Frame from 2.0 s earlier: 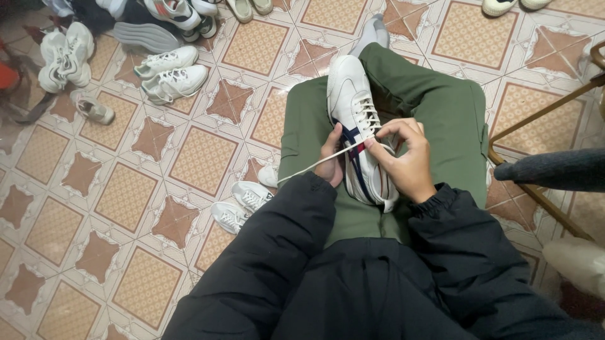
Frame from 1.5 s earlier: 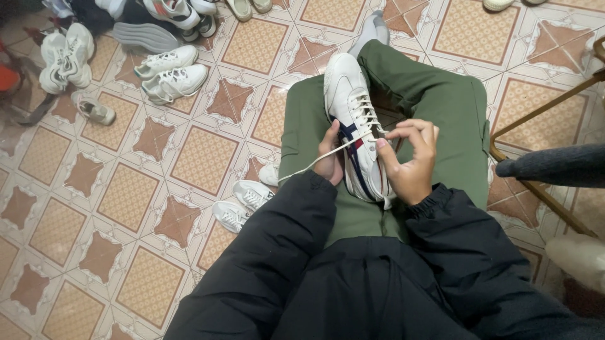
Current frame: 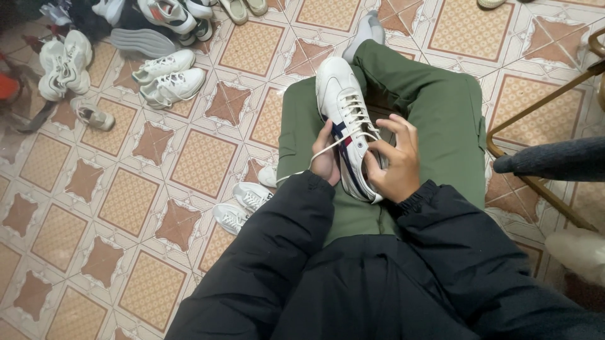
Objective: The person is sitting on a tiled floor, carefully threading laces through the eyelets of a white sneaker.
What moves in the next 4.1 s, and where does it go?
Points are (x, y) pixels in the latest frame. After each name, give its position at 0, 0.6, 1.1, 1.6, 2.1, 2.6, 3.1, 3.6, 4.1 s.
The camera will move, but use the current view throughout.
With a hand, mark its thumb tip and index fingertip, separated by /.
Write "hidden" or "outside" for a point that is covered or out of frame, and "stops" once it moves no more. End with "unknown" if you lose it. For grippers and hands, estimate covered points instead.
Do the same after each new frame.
white sneaker with navy and red stripes: (348, 127) (346, 130) (355, 128) (345, 129) (340, 130) (343, 129) (347, 124) (342, 127) (332, 131)
white shoelace: (359, 133) (358, 132) (365, 135) (364, 130) (362, 122) (363, 131) (366, 133) (358, 132) (346, 131)
left hand: (329, 119)/(351, 116) (328, 120)/(350, 117) (338, 123)/(357, 118) (325, 119)/(349, 116) (312, 120)/(338, 118) (317, 121)/(339, 116) (337, 128)/(334, 119) (317, 126)/(333, 116) (299, 121)/(327, 113)
right hand: (365, 150)/(368, 149) (367, 163)/(371, 160) (366, 146)/(368, 141) (375, 142)/(379, 146) (422, 122)/(422, 124) (407, 128)/(412, 121) (374, 141)/(378, 136) (377, 139)/(381, 142) (380, 137)/(384, 138)

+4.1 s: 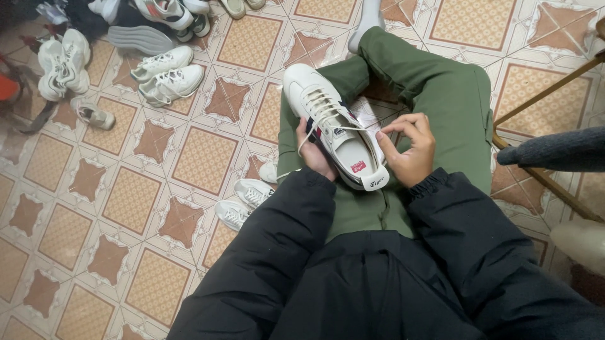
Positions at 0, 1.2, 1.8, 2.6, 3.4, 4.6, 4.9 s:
white sneaker with navy and red stripes: (332, 127) (345, 116) (346, 126) (337, 130) (338, 129) (349, 130) (347, 130)
white shoelace: (346, 127) (349, 130) (377, 118) (377, 120) (388, 130) (376, 153) (373, 153)
left hand: (298, 117)/(327, 109) (331, 119)/(358, 116) (322, 117)/(345, 111) (309, 125)/(336, 111) (310, 127)/(335, 113) (321, 123)/(348, 117) (319, 126)/(345, 118)
right hand: (380, 131)/(384, 132) (341, 164)/(338, 145) (439, 114)/(466, 74) (494, 94)/(496, 90) (552, 113)/(550, 115) (381, 120)/(382, 127) (374, 126)/(378, 131)

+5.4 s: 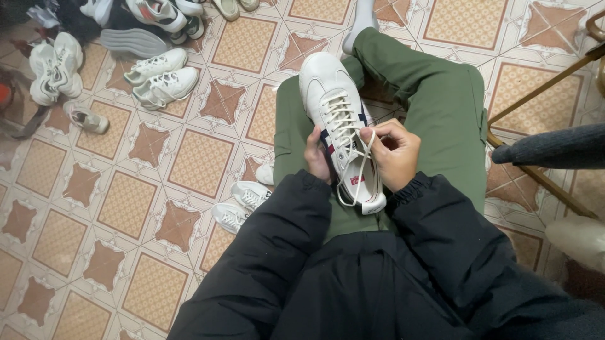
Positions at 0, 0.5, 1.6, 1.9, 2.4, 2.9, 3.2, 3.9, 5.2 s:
white shoelace: (363, 151) (364, 150) (360, 148) (361, 148) (354, 148) (351, 149) (354, 146) (355, 148) (352, 137)
right hand: (361, 129)/(366, 132) (357, 140)/(370, 128) (358, 137)/(365, 137) (359, 133)/(364, 134) (356, 137)/(357, 143) (353, 153)/(356, 158) (356, 160)/(365, 164) (366, 184)/(374, 184) (350, 177)/(358, 175)

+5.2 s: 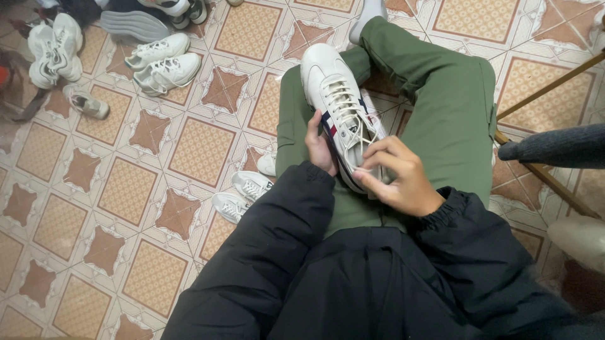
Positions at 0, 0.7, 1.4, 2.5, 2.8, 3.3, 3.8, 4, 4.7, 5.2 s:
right hand: (355, 172)/(363, 170) (423, 114)/(428, 120) (366, 149)/(369, 150) (363, 150)/(366, 149) (365, 160)/(367, 162) (343, 226)/(344, 229) (360, 162)/(363, 173) (377, 143)/(380, 148) (360, 154)/(363, 152) (358, 160)/(360, 157)

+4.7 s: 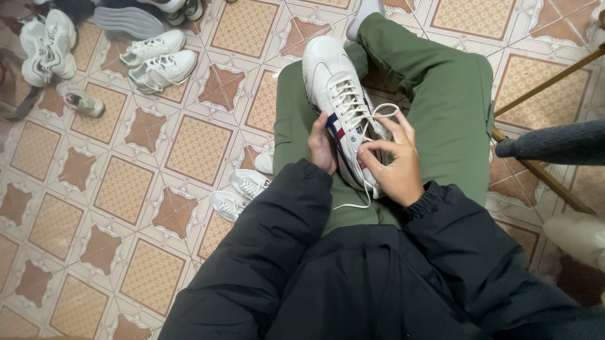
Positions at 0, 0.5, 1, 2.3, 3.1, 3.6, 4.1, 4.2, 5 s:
right hand: (358, 151)/(361, 149) (356, 157)/(358, 154) (362, 156)/(369, 158) (351, 174)/(356, 179) (361, 149)/(364, 142) (360, 150)/(370, 144) (362, 146)/(367, 137) (361, 148)/(367, 138) (366, 149)/(372, 149)

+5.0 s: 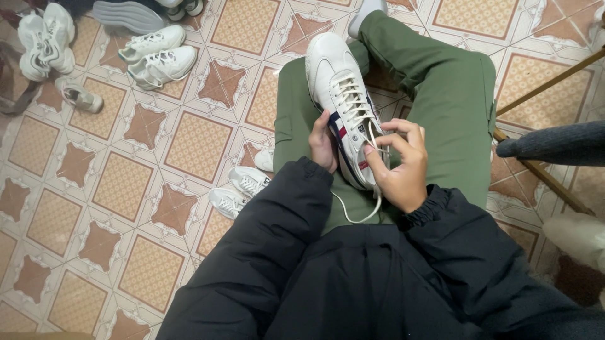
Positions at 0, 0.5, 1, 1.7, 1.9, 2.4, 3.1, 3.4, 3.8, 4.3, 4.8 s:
white shoelace: (371, 135) (369, 140) (357, 155) (355, 155) (342, 145) (334, 148) (335, 147) (344, 139) (346, 139) (343, 130) (329, 118)
right hand: (366, 147)/(373, 147) (359, 176)/(367, 174) (319, 235)/(337, 231) (320, 222)/(321, 218) (299, 212)/(306, 206) (299, 206)/(316, 206) (331, 164)/(333, 168) (364, 128)/(365, 124) (362, 121)/(364, 121) (358, 103)/(353, 103) (303, 41)/(307, 35)

